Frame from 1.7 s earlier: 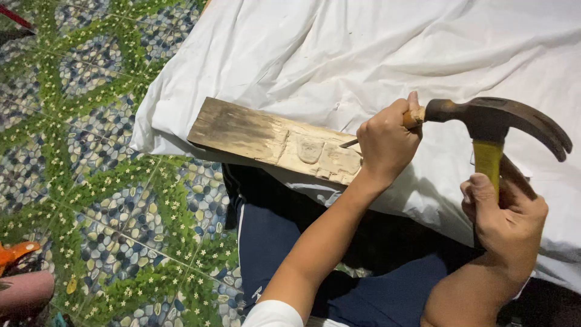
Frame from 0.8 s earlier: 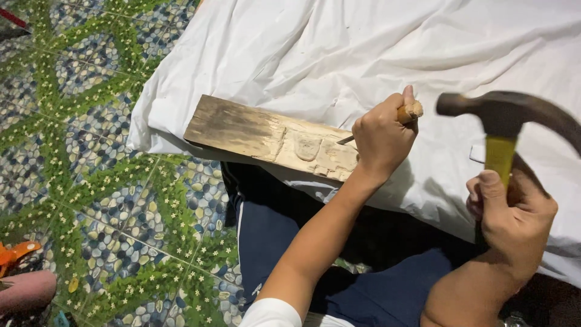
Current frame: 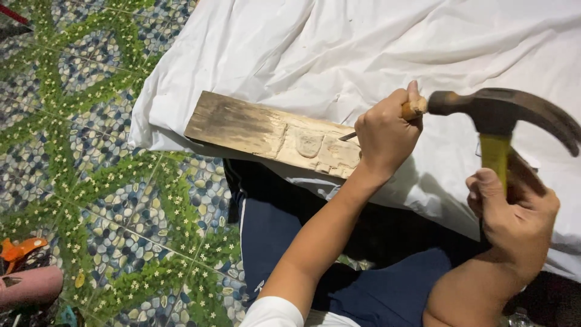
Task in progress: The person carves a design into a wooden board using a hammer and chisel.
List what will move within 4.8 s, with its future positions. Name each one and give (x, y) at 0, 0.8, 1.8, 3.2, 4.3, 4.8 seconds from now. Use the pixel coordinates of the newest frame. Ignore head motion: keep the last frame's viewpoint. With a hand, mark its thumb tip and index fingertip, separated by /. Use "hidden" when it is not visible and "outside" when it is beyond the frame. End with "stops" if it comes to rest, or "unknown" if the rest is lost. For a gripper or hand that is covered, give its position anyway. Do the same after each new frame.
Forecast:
claw hammer with yellow and black handle: (495, 147) (488, 144) (498, 145) (493, 147) (497, 148) (510, 143)
right hand: (483, 167)/(481, 170) (476, 165)/(471, 180) (483, 162)/(476, 184) (480, 166)/(481, 164) (490, 170)/(485, 171) (506, 171)/(512, 151)

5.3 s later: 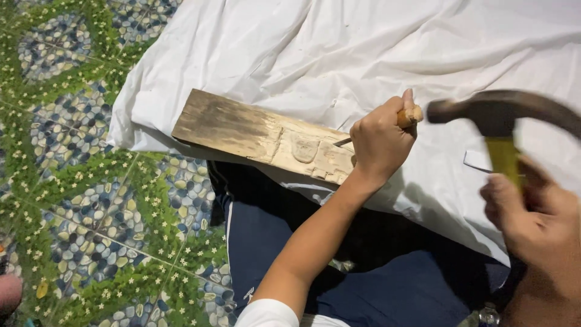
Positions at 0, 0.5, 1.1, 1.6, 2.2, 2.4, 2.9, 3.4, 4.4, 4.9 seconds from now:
claw hammer with yellow and black handle: (502, 149) (518, 143) (503, 144) (499, 142) (479, 143) (488, 142) (493, 142) (492, 141) (480, 141) (487, 136)
wooden-handled chisel: (379, 128) (378, 128) (375, 126) (374, 127) (373, 125) (372, 125) (371, 125) (368, 122) (365, 124) (367, 120)
left hand: (409, 97)/(400, 125) (410, 96)/(399, 124) (405, 94)/(396, 122) (403, 93)/(392, 124) (401, 92)/(391, 120) (401, 91)/(390, 121) (402, 93)/(392, 122) (399, 90)/(390, 118) (395, 91)/(388, 116) (394, 86)/(388, 113)
right hand: (494, 179)/(501, 165) (510, 172)/(518, 151) (499, 175)/(506, 152) (494, 174)/(497, 151) (476, 182)/(479, 161) (486, 175)/(487, 153) (490, 173)/(488, 161) (489, 174)/(489, 165) (476, 172)/(479, 154) (484, 170)/(505, 145)

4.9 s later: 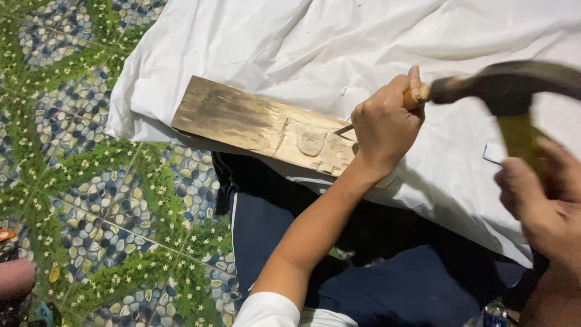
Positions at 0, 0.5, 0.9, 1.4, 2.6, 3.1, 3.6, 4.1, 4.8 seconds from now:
claw hammer with yellow and black handle: (517, 130) (524, 127) (502, 130) (502, 128) (507, 124) (501, 119) (486, 118) (495, 113) (502, 127)
wooden-handled chisel: (382, 111) (381, 111) (373, 111) (372, 110) (368, 107) (367, 108) (358, 107) (361, 106) (364, 104)
left hand: (416, 74)/(407, 104) (415, 75)/(407, 103) (405, 73)/(396, 103) (403, 71)/(393, 106) (395, 70)/(390, 105) (393, 71)/(388, 101) (383, 70)/(379, 103) (385, 64)/(379, 99) (391, 67)/(388, 100)
right hand: (510, 168)/(536, 141) (516, 159)/(526, 134) (498, 166)/(507, 144) (496, 163)/(503, 143) (499, 155)/(508, 126) (493, 149)/(502, 128) (481, 151)/(482, 128) (487, 149)/(497, 122) (492, 158)/(490, 158)

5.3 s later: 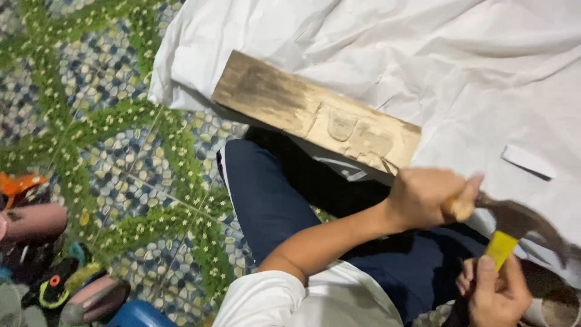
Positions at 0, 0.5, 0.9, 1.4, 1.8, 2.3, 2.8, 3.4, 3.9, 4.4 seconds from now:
claw hammer with yellow and black handle: (500, 246) (501, 252) (512, 273) (456, 289) (451, 292) (456, 286) (448, 284) (452, 284) stops
wooden-handled chisel: (426, 187) (428, 175) (420, 191) (414, 187) (419, 184) (417, 181) (414, 183) (414, 179) stops
left hand: (480, 182)/(447, 202) (464, 193)/(450, 195) (446, 224)/(436, 222) (426, 220)/(421, 211) (436, 215)/(432, 211) (434, 215)/(430, 208) (423, 216)/(423, 210) (431, 210)/(427, 204) (425, 207)/(423, 200) (428, 207)/(426, 200)
right hand: (485, 257)/(483, 269) (486, 259)/(481, 271) (496, 277)/(497, 263) (448, 285)/(435, 306) (439, 282)/(452, 277) (445, 277)/(441, 299) (437, 276)/(428, 278) (442, 276)/(434, 276) (438, 275)/(453, 261) (438, 272)/(425, 273)

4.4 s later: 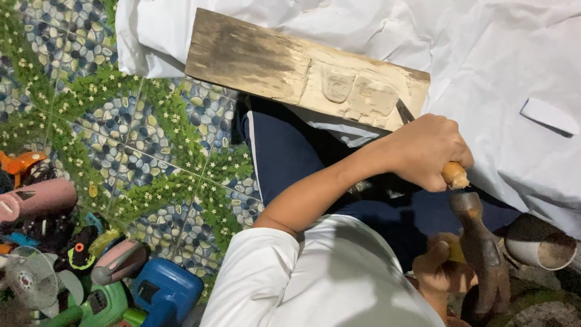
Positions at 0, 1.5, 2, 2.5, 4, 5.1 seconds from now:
claw hammer with yellow and black handle: (460, 252) (465, 243) (467, 242) (473, 244) (483, 241) (490, 224)
wooden-handled chisel: (430, 144) (434, 138) (434, 138) (437, 135) (445, 127) (452, 117)
left hand: (442, 179)/(440, 171) (459, 172)/(450, 166) (447, 170)/(450, 166) (457, 167)/(456, 159) (492, 139)/(469, 147) (499, 120)/(479, 138)
right hand: (447, 243)/(432, 242) (456, 240)/(432, 241) (459, 238)/(453, 229) (462, 237)/(464, 228) (470, 236)/(457, 237) (476, 218)/(480, 202)

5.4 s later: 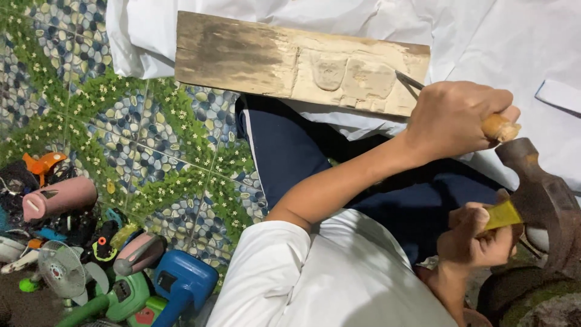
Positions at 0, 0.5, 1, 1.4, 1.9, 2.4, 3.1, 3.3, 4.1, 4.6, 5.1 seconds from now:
claw hammer with yellow and black handle: (504, 214) (515, 210) (514, 201) (530, 198) (538, 179) (547, 175) (539, 161) (535, 148) (535, 133) (539, 128) (547, 122)
wooden-handled chisel: (454, 104) (459, 100) (455, 92) (456, 87) (455, 84) (460, 75) (447, 70) (445, 69) (441, 61) stops
left hand: (505, 105)/(483, 122) (499, 95)/(491, 112) (496, 90)/(491, 103) (493, 88)/(496, 98) (525, 58)/(492, 85) (529, 48)/(496, 74) (507, 33)/(477, 68) (507, 30)/(477, 68) (502, 22)/(472, 58) (498, 19)/(470, 57) (499, 16)/(474, 53)
right hand: (487, 210)/(471, 217) (495, 206)/(503, 192) (492, 200)/(502, 188) (505, 193)/(519, 181) (510, 177)/(521, 161) (517, 173)/(531, 156) (517, 165)/(524, 143) (510, 157)/(521, 135) (508, 146)/(522, 120) (512, 143)/(520, 119) (515, 136)/(529, 112)

